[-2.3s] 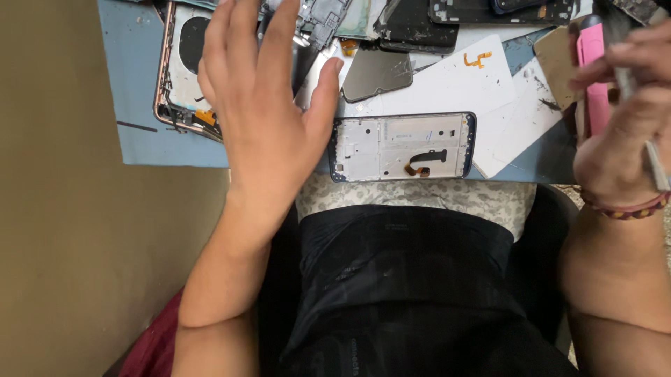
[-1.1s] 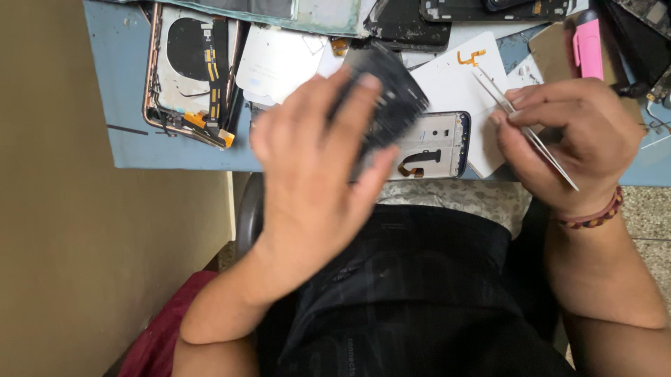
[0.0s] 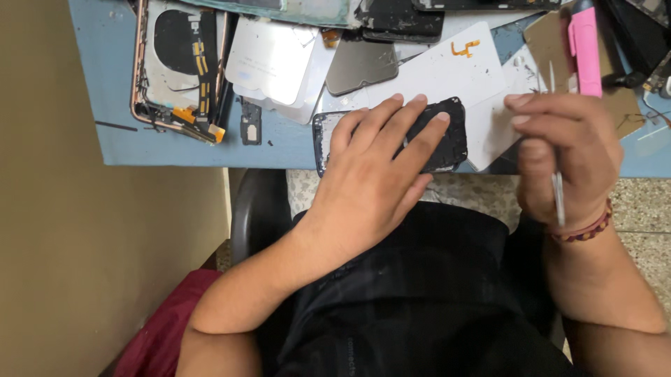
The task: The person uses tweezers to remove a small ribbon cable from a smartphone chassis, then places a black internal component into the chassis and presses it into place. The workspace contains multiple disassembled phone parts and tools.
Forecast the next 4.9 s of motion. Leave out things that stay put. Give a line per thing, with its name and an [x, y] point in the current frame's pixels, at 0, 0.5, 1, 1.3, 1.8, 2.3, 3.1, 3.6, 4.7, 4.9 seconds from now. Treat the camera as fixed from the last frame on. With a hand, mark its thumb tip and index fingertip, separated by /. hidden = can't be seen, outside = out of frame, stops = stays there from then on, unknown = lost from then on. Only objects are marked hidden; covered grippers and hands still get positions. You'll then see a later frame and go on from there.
metal tweezers: [557, 152] [541, 122] [555, 101] [528, 77] [511, 75] [532, 95] [502, 191] [498, 198] [503, 197] [506, 197]
small orange ribbon cable: [465, 48] [465, 48] [465, 48] [465, 48] [463, 44] hidden hidden [447, 177] [458, 175] [458, 173]
left hand: [427, 179]/[441, 115] [427, 186]/[438, 124] [411, 190]/[421, 137] [412, 190]/[418, 139] [413, 187]/[420, 140] [414, 185]/[419, 141] [441, 196]/[442, 175] [439, 188]/[439, 175] [449, 192]/[450, 180] [450, 192]/[450, 166]
right hand: [527, 141]/[527, 119] [521, 111]/[538, 97] [533, 70]/[536, 68] [508, 73]/[503, 57] [493, 65]/[490, 46] [510, 85]/[512, 80] [453, 187]/[464, 172] [450, 188]/[461, 175] [449, 185]/[471, 173] [453, 179]/[477, 171]

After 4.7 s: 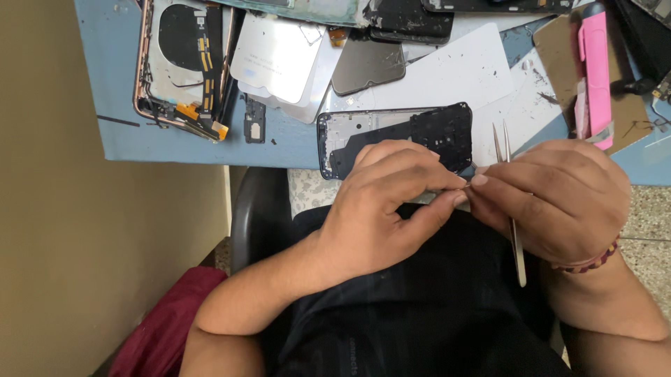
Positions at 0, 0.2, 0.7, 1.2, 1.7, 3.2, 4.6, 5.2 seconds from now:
metal tweezers: [512, 207] [514, 207] [508, 220] [515, 222] [586, 245] [508, 152] [567, 199] [541, 219]
black plastic inner phone cover: [421, 136] [421, 136] [421, 136] [421, 136] [421, 136] [437, 161] [527, 119] [527, 119]
small orange ribbon cable: [468, 185] [468, 183] [471, 193] [456, 192] [389, 155] [396, 188] [472, 179] [494, 159]
left hand: [456, 201]/[458, 188] [457, 201]/[459, 174] [453, 216]/[462, 187] [440, 199]/[441, 165] [374, 162]/[359, 140] [385, 194]/[382, 180] [455, 182]/[462, 151] [475, 162]/[481, 108]
right hand: [457, 193]/[479, 182] [460, 187]/[484, 180] [458, 200]/[482, 194] [464, 207]/[489, 201] [580, 210]/[581, 169] [496, 164]/[503, 134] [505, 176]/[517, 160] [481, 184]/[501, 169]

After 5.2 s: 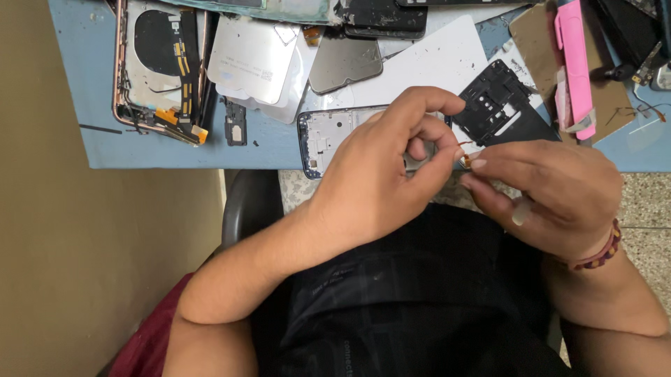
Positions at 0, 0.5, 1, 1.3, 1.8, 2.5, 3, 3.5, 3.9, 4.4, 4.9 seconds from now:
metal tweezers: [523, 212] [537, 203] [539, 138] [526, 125] [607, 136] [522, 132] [520, 142] [517, 142] [527, 119] [504, 130] [494, 150]
black plastic inner phone cover: [507, 115] [507, 115] [507, 115] [507, 115] [507, 115] [495, 124] [474, 144] stops
small orange ribbon cable: [465, 153] [478, 151] [492, 100] [485, 85] [479, 102] [479, 102] [479, 102] [479, 102] [485, 107] [494, 108] [502, 109]
blue-edged silver phone chassis: [374, 140] [374, 140] [374, 140] [374, 140] [374, 140] [372, 147] [362, 141] stops
left hand: [454, 157]/[456, 103] [458, 167]/[460, 125] [437, 160]/[452, 135] [438, 166]/[454, 138] [439, 163]/[451, 133] [425, 188]/[428, 134] [417, 177]/[414, 127] [455, 187]/[460, 143] [453, 179]/[462, 147] [442, 170]/[460, 146] [443, 168]/[458, 148]
right hand: [463, 179]/[481, 163] [487, 158]/[495, 147] [504, 120]/[510, 107] [490, 108]/[494, 100] [554, 115]/[554, 94] [482, 160]/[515, 99] [473, 150]/[517, 114] [484, 143]/[511, 122] [501, 115]/[508, 105] [510, 130]/[490, 102] [515, 133]/[485, 106]

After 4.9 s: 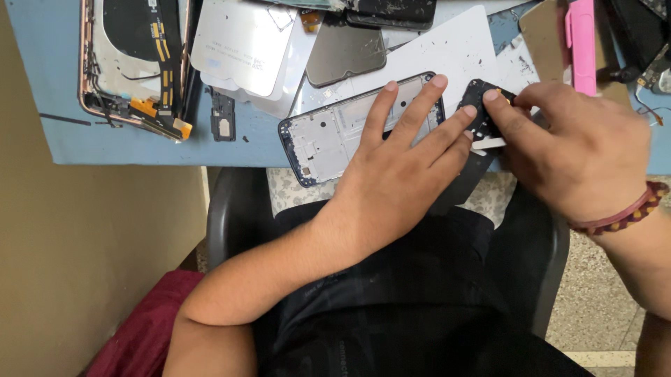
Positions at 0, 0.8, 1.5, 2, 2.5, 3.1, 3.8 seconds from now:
metal tweezers: [495, 142] [548, 154] [592, 158] [546, 159] [544, 160] [575, 155] [571, 153]
small orange ribbon cable: [506, 99] [496, 99] [496, 99] [494, 99] [495, 99] [492, 106] [490, 106]
left hand: [442, 161]/[458, 140] [441, 162]/[458, 138] [447, 161]/[464, 129] stops
right hand: [515, 125]/[488, 97] [533, 133]/[540, 111] [548, 137]/[587, 144] [513, 144]/[541, 153] [512, 145]/[539, 156] [539, 142]/[572, 150] [537, 138]/[569, 148]

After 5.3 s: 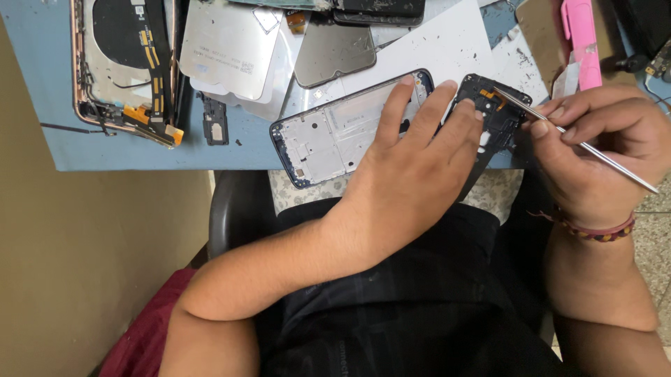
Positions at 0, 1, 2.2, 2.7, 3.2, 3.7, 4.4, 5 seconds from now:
metal tweezers: [576, 140] [574, 139] [564, 142] [563, 143] [566, 147] [568, 150] [573, 156] [584, 164]
left hand: [460, 155]/[466, 119] [466, 156]/[461, 132] [466, 154]/[453, 136] stops
right hand: [541, 127]/[576, 137] [540, 122]/[574, 132] [530, 127]/[560, 139] [529, 127]/[560, 139] [530, 129]/[563, 144] [533, 127]/[568, 140] [538, 129]/[574, 140] [551, 137]/[583, 147]

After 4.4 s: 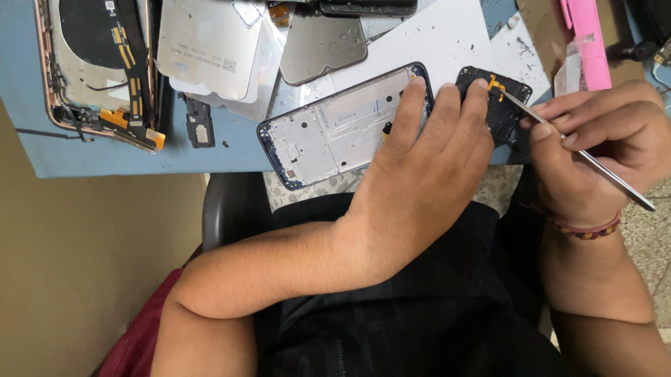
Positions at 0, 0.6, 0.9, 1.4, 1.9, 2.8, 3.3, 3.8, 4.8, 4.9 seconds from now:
metal tweezers: [578, 151] [589, 159] [586, 158] [587, 157] [587, 154] [576, 146] [573, 143] [574, 143] [572, 146] [591, 152]
left hand: [460, 151]/[450, 132] [461, 152]/[453, 133] [460, 150]/[450, 136] [461, 148]/[451, 136] [462, 148]/[449, 136] [461, 149]/[452, 133] [464, 146]/[451, 131] [468, 154]/[468, 121] [462, 160]/[473, 113] [461, 159]/[476, 111]
right hand: [541, 122]/[579, 133] [554, 130]/[588, 141] [549, 128]/[587, 139] [550, 127]/[586, 138] [555, 123]/[587, 135] [544, 120]/[579, 130] [539, 120]/[573, 133] [536, 117]/[571, 133] [537, 119]/[569, 136] [556, 126]/[592, 139]

